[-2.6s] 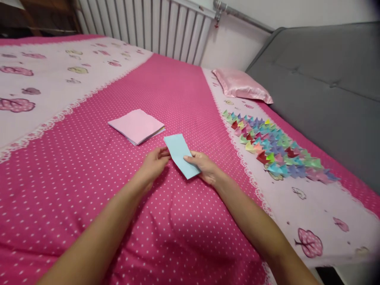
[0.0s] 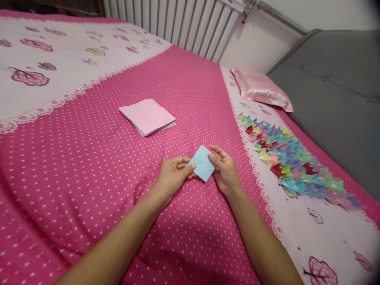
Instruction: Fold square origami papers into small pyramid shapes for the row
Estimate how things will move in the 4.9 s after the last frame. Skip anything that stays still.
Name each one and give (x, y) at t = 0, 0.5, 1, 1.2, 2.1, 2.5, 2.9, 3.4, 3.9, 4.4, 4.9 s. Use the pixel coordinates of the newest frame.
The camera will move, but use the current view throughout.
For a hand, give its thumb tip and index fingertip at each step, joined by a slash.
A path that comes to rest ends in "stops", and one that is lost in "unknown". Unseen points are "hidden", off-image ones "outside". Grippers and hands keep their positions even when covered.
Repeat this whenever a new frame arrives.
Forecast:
light blue origami paper: (202, 163) (197, 158) (196, 158) (198, 158) (193, 154) (180, 151) (183, 154) (184, 149) (186, 147) (188, 148) (185, 146)
left hand: (199, 165)/(197, 164) (189, 155)/(184, 150) (201, 173)/(189, 139) (200, 172)/(191, 141) (193, 155)/(189, 145) (176, 147)/(180, 144) (182, 150)/(185, 146) (196, 167)/(199, 154) (198, 161)/(199, 159) (198, 162)/(198, 161) (193, 158)/(195, 165)
right hand: (209, 154)/(210, 147) (207, 155)/(210, 147) (204, 159)/(210, 144) (206, 159)/(209, 144) (204, 159)/(206, 143) (199, 169)/(195, 154) (195, 167)/(192, 162) (198, 164)/(196, 161) (200, 162)/(208, 152) (198, 165)/(203, 157) (207, 157)/(211, 150)

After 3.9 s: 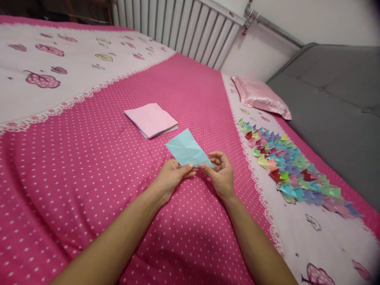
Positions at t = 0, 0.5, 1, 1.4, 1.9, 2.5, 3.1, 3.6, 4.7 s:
light blue origami paper: (188, 150) (190, 151) (187, 149) (186, 149) (190, 146) (207, 175) (192, 158) (192, 159) (195, 156)
left hand: (199, 164)/(200, 162) (199, 165)/(199, 164) (194, 161)/(196, 167) (190, 159)/(194, 166) (189, 160)/(193, 164) (201, 174)/(208, 170) (185, 166)/(194, 152) (187, 169)/(200, 159) (200, 168)/(194, 154)
right hand: (201, 165)/(209, 156) (199, 167)/(203, 161) (208, 160)/(211, 153) (218, 155)/(222, 149) (204, 164)/(214, 143) (202, 169)/(200, 159) (203, 165)/(203, 160) (200, 168)/(199, 163) (209, 161)/(217, 153)

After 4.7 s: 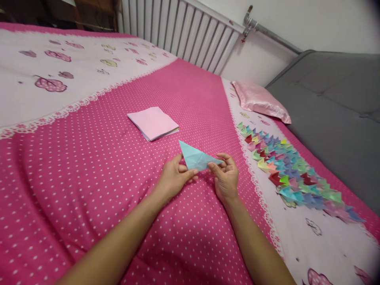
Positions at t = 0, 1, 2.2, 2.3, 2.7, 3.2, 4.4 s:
light blue origami paper: (196, 158) (197, 159) (205, 170) (205, 170) (204, 169) (208, 171) (199, 176)
left hand: (200, 170)/(194, 157) (200, 172)/(199, 176) (197, 164)/(195, 171) (197, 164)/(195, 172) (196, 163)/(194, 171) (198, 166)/(198, 173) (190, 175)/(202, 163)
right hand: (209, 163)/(218, 156) (215, 161)/(214, 165) (217, 175)/(209, 171) (214, 176)/(208, 170) (211, 174)/(207, 170) (207, 171)/(205, 163) (200, 173)/(197, 159)

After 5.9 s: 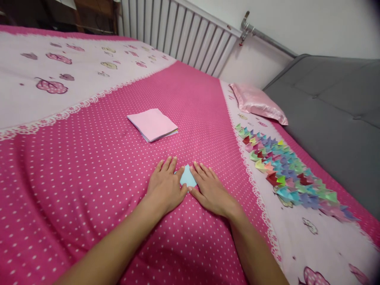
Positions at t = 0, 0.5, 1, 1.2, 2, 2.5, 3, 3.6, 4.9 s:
left hand: (186, 184)/(183, 167) (178, 176)/(174, 182) (178, 181)/(192, 177) (179, 182)/(191, 176) (181, 179)/(191, 177) (189, 183)/(190, 180) (182, 168)/(178, 173) (177, 168)/(181, 172) (172, 172)/(184, 169)
right hand: (189, 188)/(190, 168) (198, 176)/(199, 181) (198, 184)/(190, 170) (197, 187)/(191, 171) (196, 186)/(191, 172) (197, 179)/(192, 174) (195, 175)/(197, 176) (195, 174)/(190, 172) (204, 183)/(191, 170)

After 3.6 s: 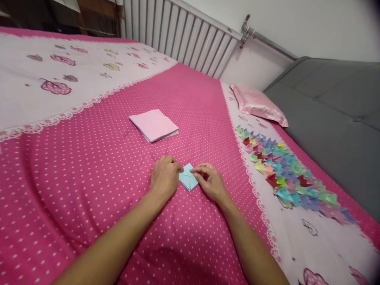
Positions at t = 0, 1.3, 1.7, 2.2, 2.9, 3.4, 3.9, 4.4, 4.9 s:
light blue origami paper: (189, 177) (189, 177) (192, 169) (193, 168) stops
left hand: (178, 168)/(182, 172) (173, 172)/(185, 170) (178, 175)/(188, 165) (194, 174)/(192, 169) (192, 176)/(193, 171) (194, 171)/(194, 173) (189, 166)/(195, 171) (185, 166)/(193, 171) (195, 172)/(195, 177)
right hand: (195, 174)/(191, 172) (204, 183)/(192, 170) (198, 172)/(195, 168) (197, 173)/(199, 159) (197, 172)/(199, 157) (196, 173)/(194, 167) (198, 174)/(194, 169) (200, 175)/(193, 173) (199, 173)/(206, 158)

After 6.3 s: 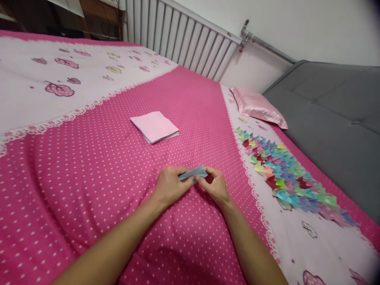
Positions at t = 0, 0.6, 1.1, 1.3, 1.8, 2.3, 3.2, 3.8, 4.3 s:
left hand: (192, 177)/(185, 187) (192, 177)/(185, 187) (189, 174)/(185, 182) (192, 174)/(189, 181) (191, 176)/(187, 183) (189, 178)/(186, 184) (198, 178)/(200, 174) (197, 178)/(196, 178) (198, 176)/(199, 168)
right hand: (196, 177)/(195, 176) (200, 177)/(198, 176) (210, 169)/(210, 168) (203, 173)/(200, 167) (196, 176)/(197, 177) (197, 177)/(198, 179) (207, 171)/(203, 173) (208, 169)/(208, 162) (203, 174)/(201, 165)

